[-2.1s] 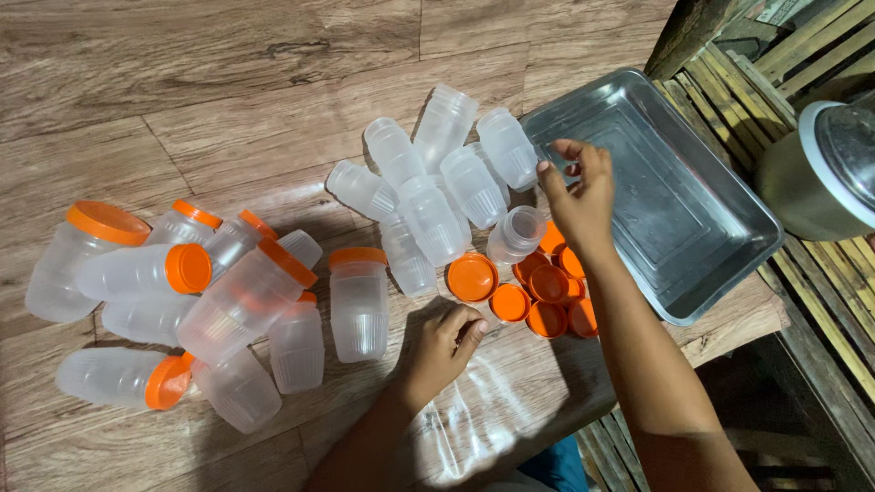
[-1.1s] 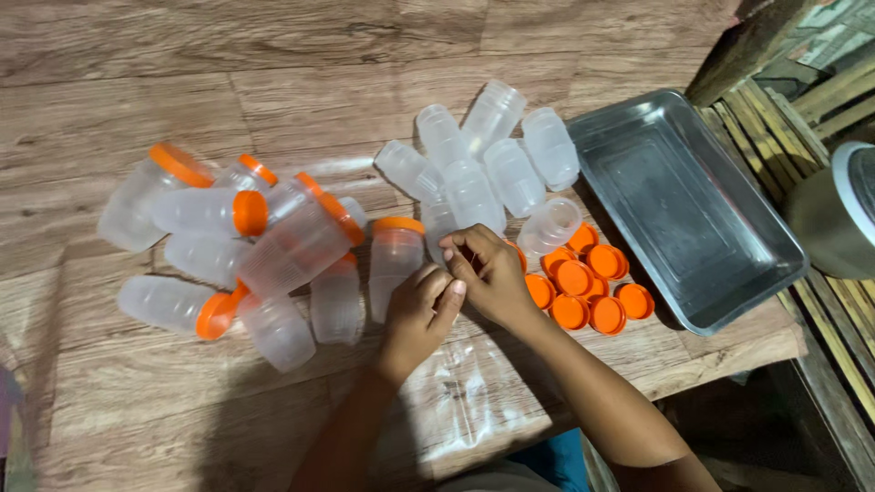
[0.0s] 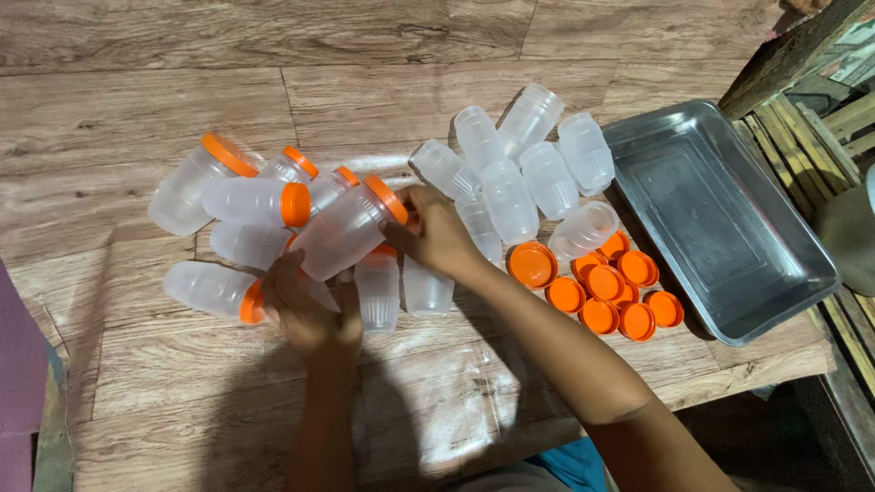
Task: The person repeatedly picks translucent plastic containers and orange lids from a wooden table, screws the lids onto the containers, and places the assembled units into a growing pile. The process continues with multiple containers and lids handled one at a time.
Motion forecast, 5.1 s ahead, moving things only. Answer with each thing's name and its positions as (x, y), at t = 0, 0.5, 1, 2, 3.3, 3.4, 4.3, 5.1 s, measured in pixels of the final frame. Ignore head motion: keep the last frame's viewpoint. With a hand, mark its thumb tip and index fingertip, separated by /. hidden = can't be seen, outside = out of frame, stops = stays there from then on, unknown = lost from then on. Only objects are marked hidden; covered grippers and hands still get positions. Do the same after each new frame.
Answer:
large translucent jar with orange lid: (349, 228) (393, 162) (404, 170) (403, 188) stops
lidless translucent jar: (509, 202) (509, 202) (509, 202) (509, 202) (485, 193) (466, 169) (417, 146) (417, 146)
left hand: (346, 270)/(297, 252) (383, 287)/(366, 262) (412, 295)/(389, 266) (497, 349)/(497, 345) (491, 302)/(481, 269) (477, 299)/(465, 269) (362, 275)/(355, 265) (409, 290)/(351, 251)
right hand: (384, 227)/(395, 209) (432, 156)/(452, 155) (428, 178)/(445, 163) (537, 284)/(540, 268) (480, 218)/(491, 168) (460, 196)/(472, 146) (429, 203)/(428, 181) (437, 281)/(437, 267)

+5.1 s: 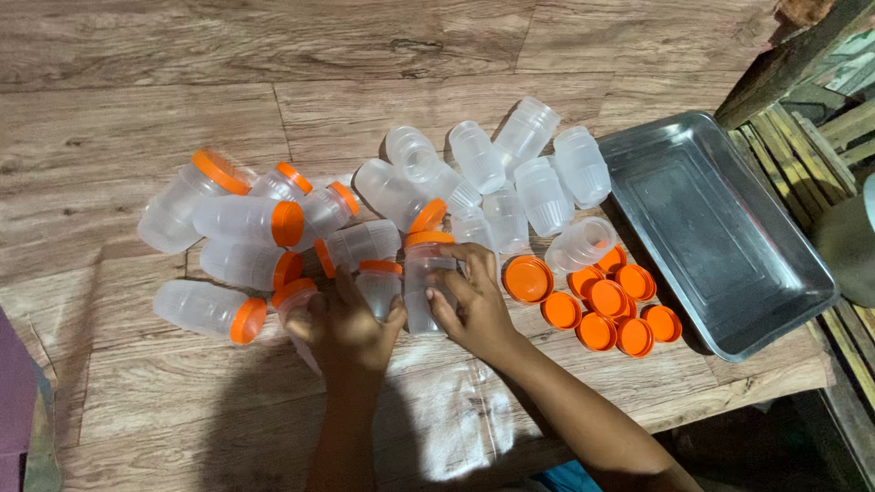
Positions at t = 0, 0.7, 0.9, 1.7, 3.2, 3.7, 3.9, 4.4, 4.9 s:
medium translucent jar with orange lid: (427, 280) (465, 272) (493, 273) stops
small ribbed translucent jar: (379, 299) (504, 328) (515, 326) (540, 347) (548, 351) (546, 350) (549, 345) (551, 351) (545, 347)
small orange screw lid: (380, 267) (528, 299) (546, 303) (563, 328) (579, 336) (581, 333) (585, 329) (579, 329) (572, 324)
left hand: (403, 301)/(343, 263) (525, 366)/(499, 294) (540, 363)/(523, 297) (563, 383)/(545, 318) (571, 388)/(545, 316) (561, 378)/(551, 330) (567, 397)/(537, 306) (564, 391)/(548, 313) (559, 373)/(545, 313)
right hand: (430, 292)/(430, 277) (531, 304)/(520, 295) (541, 306)/(537, 301) (548, 328)/(550, 315) (563, 340)/(576, 315) (565, 334)/(574, 317) (570, 324)/(579, 315) (565, 332)/(574, 309) (572, 333)/(565, 303)

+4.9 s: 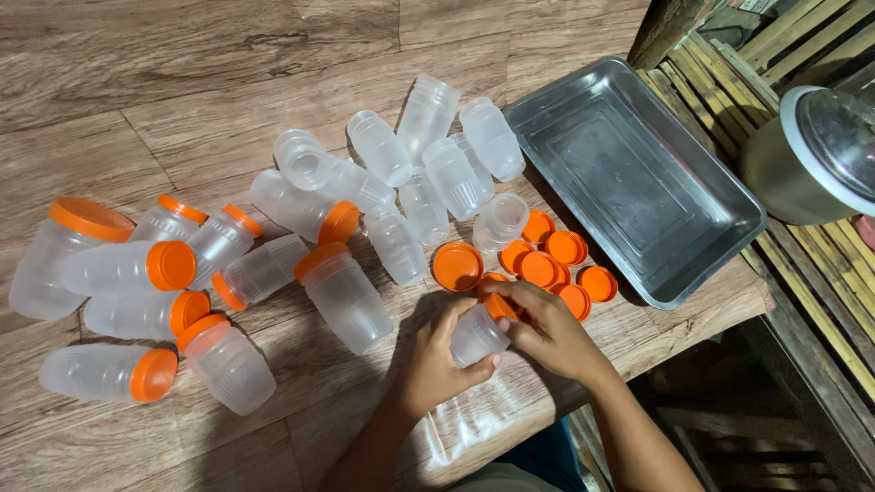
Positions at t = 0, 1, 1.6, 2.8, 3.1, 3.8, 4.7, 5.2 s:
small ribbed translucent jar: (477, 336) (479, 348) (489, 344) (493, 362) (482, 339) (476, 324) (473, 321) (469, 320)
small orange screw lid: (500, 307) (498, 308) (509, 312) (528, 323) (542, 310) (546, 256) (548, 240) (527, 242)
left hand: (495, 359)/(473, 301) (494, 364)/(488, 312) (513, 386)/(472, 313) (497, 385)/(492, 335) (494, 374)/(472, 300) (492, 356)/(468, 291) (494, 355)/(464, 290) (492, 354)/(461, 287)
right hand: (498, 318)/(492, 286) (494, 317)/(486, 293) (494, 315)/(498, 301) (536, 321)/(513, 308) (551, 305)/(538, 286) (556, 246)/(550, 237) (541, 234)/(546, 229) (519, 287)/(517, 276)

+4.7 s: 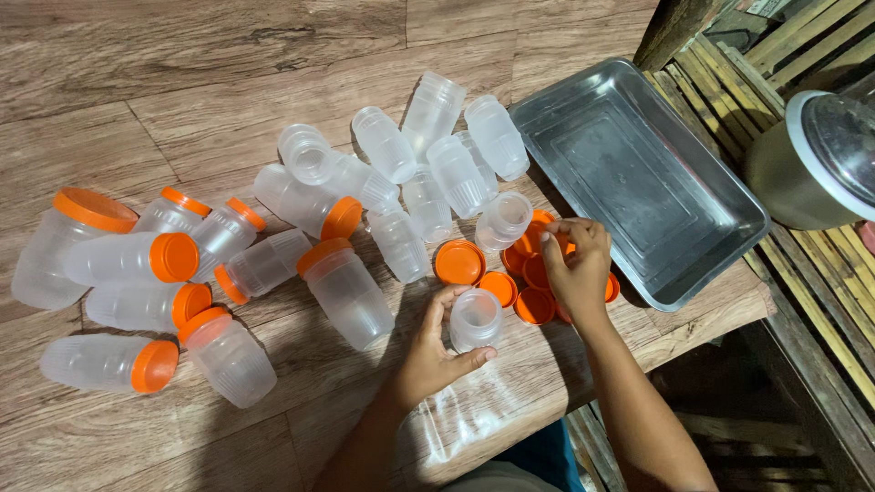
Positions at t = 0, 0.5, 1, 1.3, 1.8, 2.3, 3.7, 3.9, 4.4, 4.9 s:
small ribbed translucent jar: (474, 321) (471, 320) (455, 311) (445, 252) (401, 184) (396, 197) stops
small orange screw lid: (551, 241) (530, 243) (530, 243) (530, 243) hidden hidden hidden hidden hidden hidden
small ribbed translucent jar: (108, 260) (108, 260) (108, 260) (108, 260) (108, 260) (108, 260) (108, 260) (108, 260) (137, 264) (349, 286)
small orange screw lid: (174, 257) (174, 257) (174, 257) (174, 257) (174, 257) (174, 257) (174, 257) (174, 257) (202, 252) (390, 269)
left hand: (495, 355)/(466, 289) (493, 354)/(464, 287) (470, 351)/(431, 273) (442, 313)/(414, 263) (464, 316)/(467, 311) (463, 315)/(463, 314) (433, 346)/(438, 347) (415, 373)/(421, 377) (281, 349)/(286, 346) (373, 333)/(325, 268)
right hand: (545, 235)/(550, 230) (522, 287)/(520, 276) (468, 355)/(473, 288) (449, 295)/(465, 238) (394, 220)/(416, 167) (394, 232)/(413, 173) (208, 286)/(193, 238) (183, 286)/(167, 217) (175, 294)/(172, 229) (377, 303)/(370, 259)

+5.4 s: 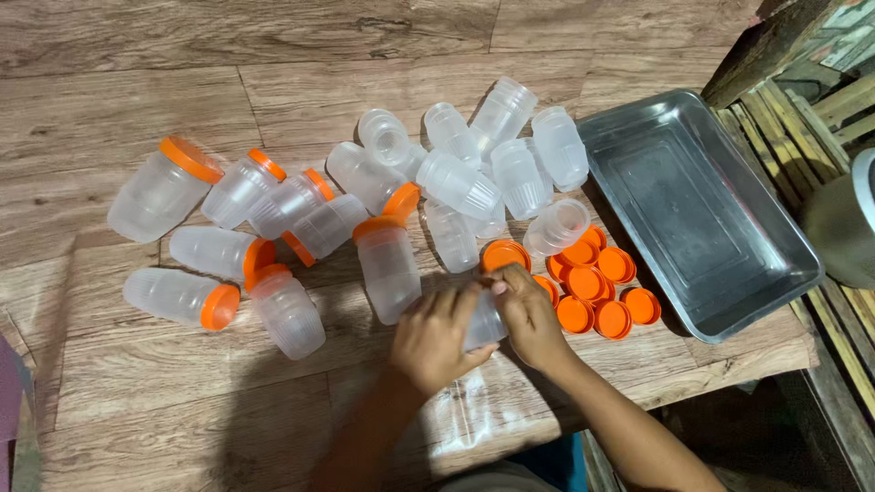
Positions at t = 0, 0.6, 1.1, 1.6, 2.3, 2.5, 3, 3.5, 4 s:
small ribbed translucent jar: (476, 317) (488, 328) (496, 346) (498, 353) (497, 342) stops
left hand: (491, 344)/(470, 281) (492, 355)/(487, 296) (508, 375)/(501, 318) (516, 382)/(493, 316) (506, 370)/(498, 316) (512, 374)/(502, 314) (507, 359)/(493, 320) (504, 369)/(492, 329) (511, 380)/(483, 310)
right hand: (499, 287)/(489, 291) (512, 300)/(503, 303) (520, 309)/(516, 326) (520, 321)/(518, 318) (521, 311)/(516, 321) (528, 306)/(516, 314) (523, 305)/(521, 324) (519, 309)/(518, 332) (513, 312)/(510, 317)

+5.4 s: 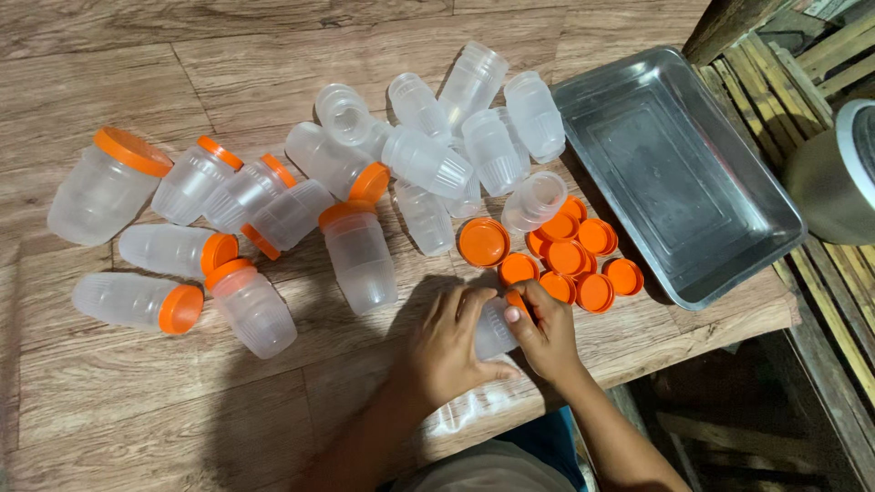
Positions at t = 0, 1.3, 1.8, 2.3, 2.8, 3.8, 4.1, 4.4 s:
small ribbed translucent jar: (489, 329) (494, 328) (495, 334) (498, 340) (495, 376) (498, 352) (493, 309) (497, 298)
small orange screw lid: (517, 305) (519, 296) (522, 308) (525, 315) (530, 334) (554, 285) (551, 258) (534, 251)
left hand: (507, 375)/(484, 293) (514, 369)/(497, 289) (523, 364)/(493, 300) (517, 371)/(500, 316) (504, 364)/(517, 370) (504, 359)/(514, 333) (509, 346)/(489, 275) (517, 335)/(497, 266)
right hand: (507, 307)/(509, 302) (515, 302)/(516, 303) (517, 311)/(517, 308) (519, 319)/(520, 308) (529, 342)/(518, 326) (548, 294)/(541, 273) (531, 276)/(552, 237) (520, 270)/(544, 233)

